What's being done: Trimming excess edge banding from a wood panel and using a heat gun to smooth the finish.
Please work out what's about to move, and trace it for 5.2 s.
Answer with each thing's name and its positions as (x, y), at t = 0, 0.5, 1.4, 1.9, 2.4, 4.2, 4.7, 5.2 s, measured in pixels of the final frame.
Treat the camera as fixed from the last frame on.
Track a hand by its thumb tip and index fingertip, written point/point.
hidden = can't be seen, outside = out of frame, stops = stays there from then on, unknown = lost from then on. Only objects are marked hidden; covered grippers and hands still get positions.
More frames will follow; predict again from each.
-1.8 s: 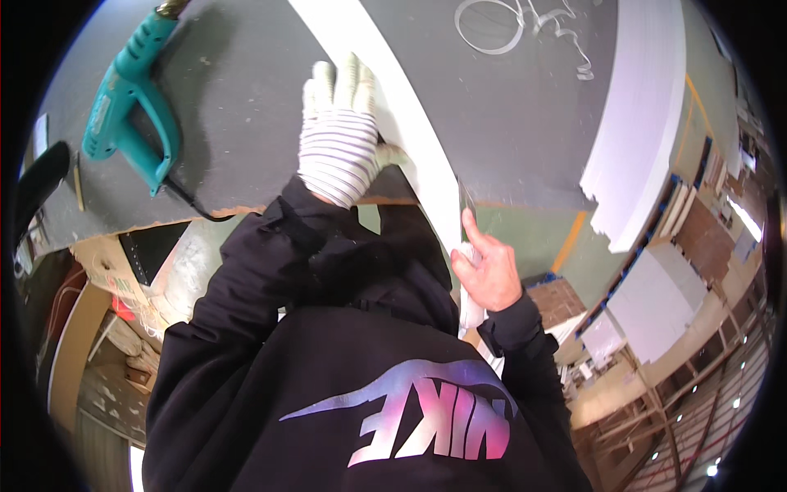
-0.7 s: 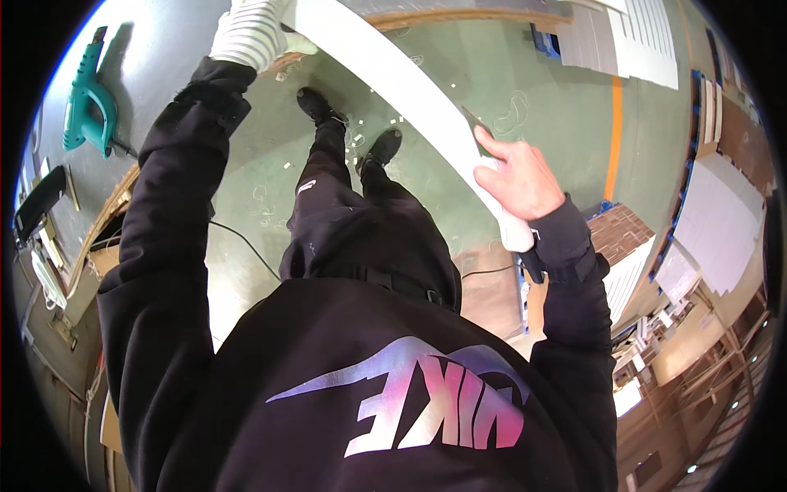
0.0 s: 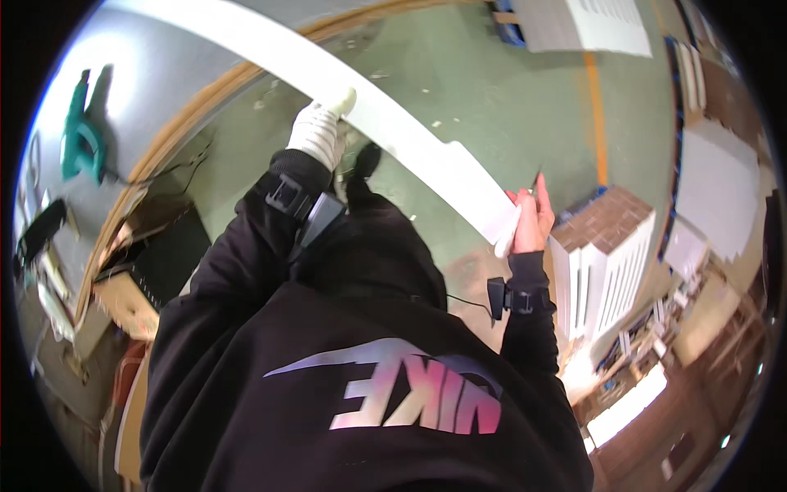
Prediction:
long curved white wood panel: (268, 46) (182, 63) (195, 93) (244, 102) (228, 98) hidden hidden hidden
white-handled trimming knife: (518, 219) (359, 111) (359, 141) (403, 215) (450, 175) outside stops
curly white edge banding scraps: outside outside outside outside outside outside outside (397, 18)
left hand: (351, 96)/(357, 96) (318, 121)/(324, 118) (304, 117)/(309, 119) (297, 91)/(301, 99) (299, 97)/(314, 97) unknown
right hand: (520, 193)/(532, 177) (320, 103)/(321, 79) (331, 116)/(342, 104) (388, 196)/(400, 163) (454, 190)/(441, 154) (536, 20)/(560, 2) outside (554, 131)/(560, 130)

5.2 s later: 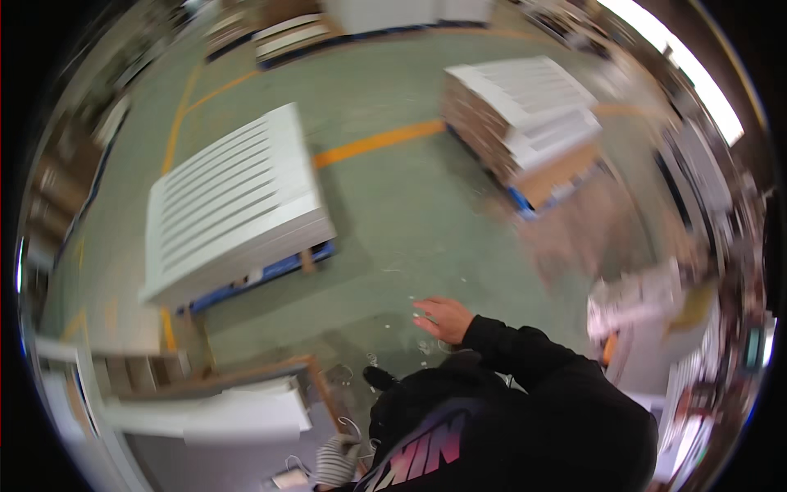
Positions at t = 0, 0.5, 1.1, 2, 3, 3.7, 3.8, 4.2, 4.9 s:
curly white edge banding scraps: (347, 427) (517, 194) hidden hidden hidden hidden hidden hidden hidden
long curved white wood panel: (559, 143) (559, 143) (576, 145) (631, 137) (682, 407) (681, 400) (678, 411) (670, 440) (659, 476)
left hand: (355, 443)/(353, 443) (503, 221)/(504, 216) (541, 166)/(534, 161) (597, 171)/(592, 159) (683, 351)/(688, 348) (686, 332)/(690, 319) (687, 341)/(691, 328) (685, 366)/(692, 353) (674, 423)/(677, 416)
right hand: (419, 323)/(416, 306) (567, 303)/(568, 299) (568, 390)/(564, 398) (547, 363)/(545, 368) (665, 424)/(669, 433) (665, 443)/(668, 445) (661, 456)/(663, 457) outside outside

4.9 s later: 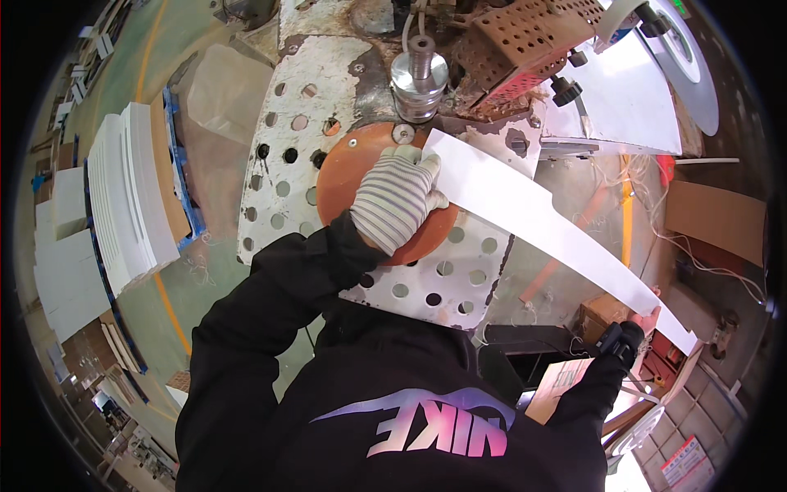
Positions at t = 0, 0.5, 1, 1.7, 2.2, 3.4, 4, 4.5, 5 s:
long curved white wood panel: (593, 258) (601, 228) (601, 222) (596, 208) (589, 208) (545, 241) (516, 239) (505, 221) (507, 199)
left hand: (439, 200)/(431, 168) (452, 179)/(437, 157) (457, 179)/(443, 150) (453, 178)/(435, 150) (426, 182)/(412, 150) (341, 159)/(342, 119) (311, 136)/(317, 99) (292, 128)/(297, 94) (303, 126)/(305, 99)
right hand: (660, 305)/(658, 290) (673, 274)/(671, 263) (675, 272)/(673, 260) (678, 257)/(674, 245) (671, 246)/(667, 234) (633, 295)/(628, 284) (612, 306)/(609, 293) (611, 288)/(607, 273) (614, 264)/(607, 248)

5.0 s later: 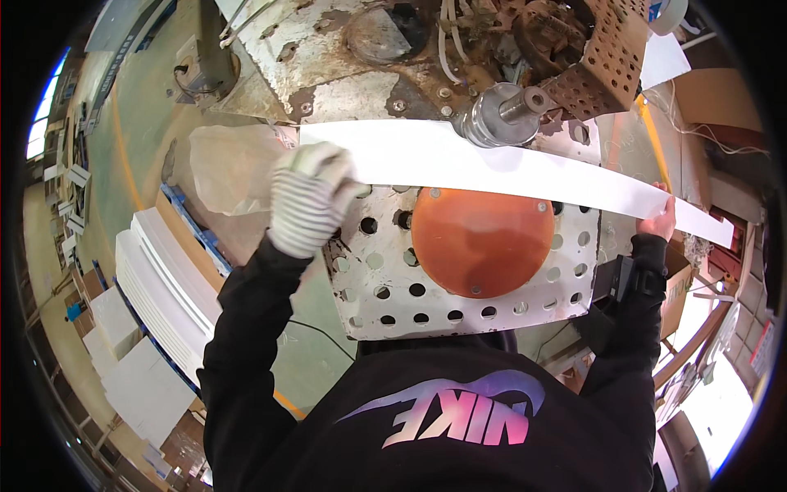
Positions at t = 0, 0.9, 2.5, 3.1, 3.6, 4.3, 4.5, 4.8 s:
long curved white wood panel: (580, 183) (551, 177) (528, 170) (487, 166) (467, 166) (428, 163) (416, 164) (400, 165)
left hand: (364, 186)/(354, 159) (404, 191)/(397, 138) (430, 199)/(408, 176) (417, 192)/(402, 175) (458, 193)/(449, 179) (452, 190)/(443, 177) (466, 191)/(453, 179) (444, 190)/(425, 176)
right hand: (671, 198)/(661, 184) (636, 211)/(652, 178) (634, 206)/(656, 169) (615, 206)/(640, 168) (597, 202)/(624, 160) (569, 195)/(597, 150) (561, 191)/(587, 145) (572, 187)/(598, 140)

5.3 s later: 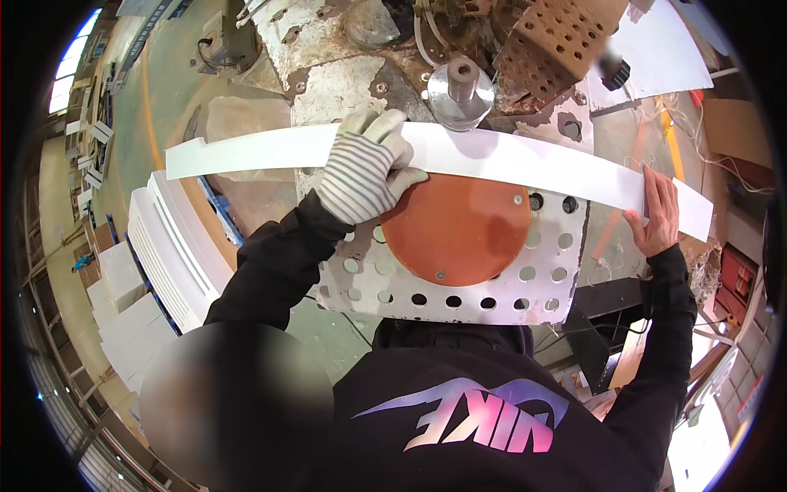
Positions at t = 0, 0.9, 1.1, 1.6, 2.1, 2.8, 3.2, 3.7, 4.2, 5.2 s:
long curved white wood panel: (363, 145) (337, 142) (326, 138) (314, 140) (304, 147) (296, 152) (286, 156) (270, 163) (269, 159) (256, 191)
left hand: (414, 176)/(394, 158) (448, 181)/(429, 163) (455, 177)/(433, 161) (417, 173)/(399, 147) (445, 179)/(423, 159) (425, 183)/(411, 162) (432, 178)/(417, 163) (404, 179)/(392, 159) (392, 180)/(374, 163) (426, 206)/(414, 179)
right hand: (627, 207)/(649, 164) (587, 201)/(613, 153) (576, 198)/(604, 152) (636, 213)/(676, 187) (622, 208)/(658, 177) (595, 197)/(638, 161) (576, 190)/(622, 154) (568, 186)/(598, 145) (547, 192)/(578, 154) (503, 197)/(530, 150)

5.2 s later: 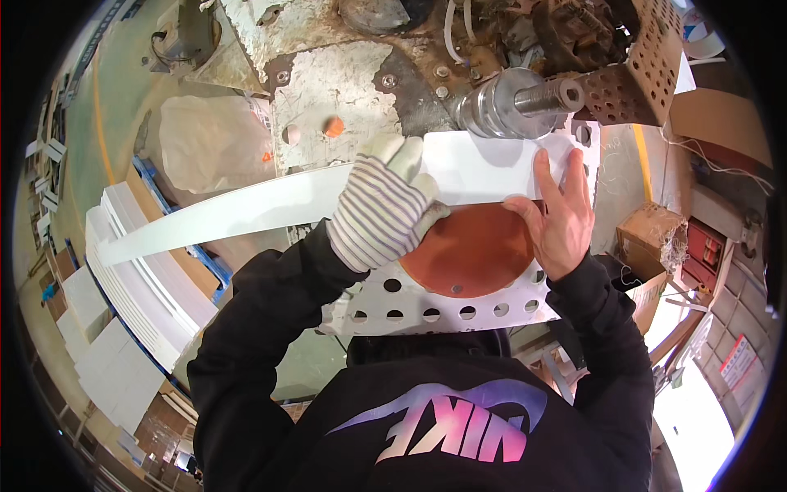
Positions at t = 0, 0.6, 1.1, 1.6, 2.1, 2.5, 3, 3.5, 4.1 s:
long curved white wood panel: (234, 213) (227, 240) (239, 239) (282, 401) (349, 463) (298, 465) (277, 477) (272, 489) (284, 491)
left hand: (436, 217)/(424, 189) (415, 221)/(395, 191) (266, 256)/(244, 206) (291, 369)/(275, 353) (365, 411)/(339, 406) (310, 430)/(291, 434) (290, 456)/(287, 444) (296, 464)/(298, 448) (295, 470)/(303, 456)
right hand: (512, 202)/(541, 156) (479, 203)/(506, 150) (451, 203)/(472, 150) (446, 363)/(457, 228) outside/(270, 490) outside/(229, 474) (212, 491)/(204, 470) (181, 487)/outside (186, 487)/outside

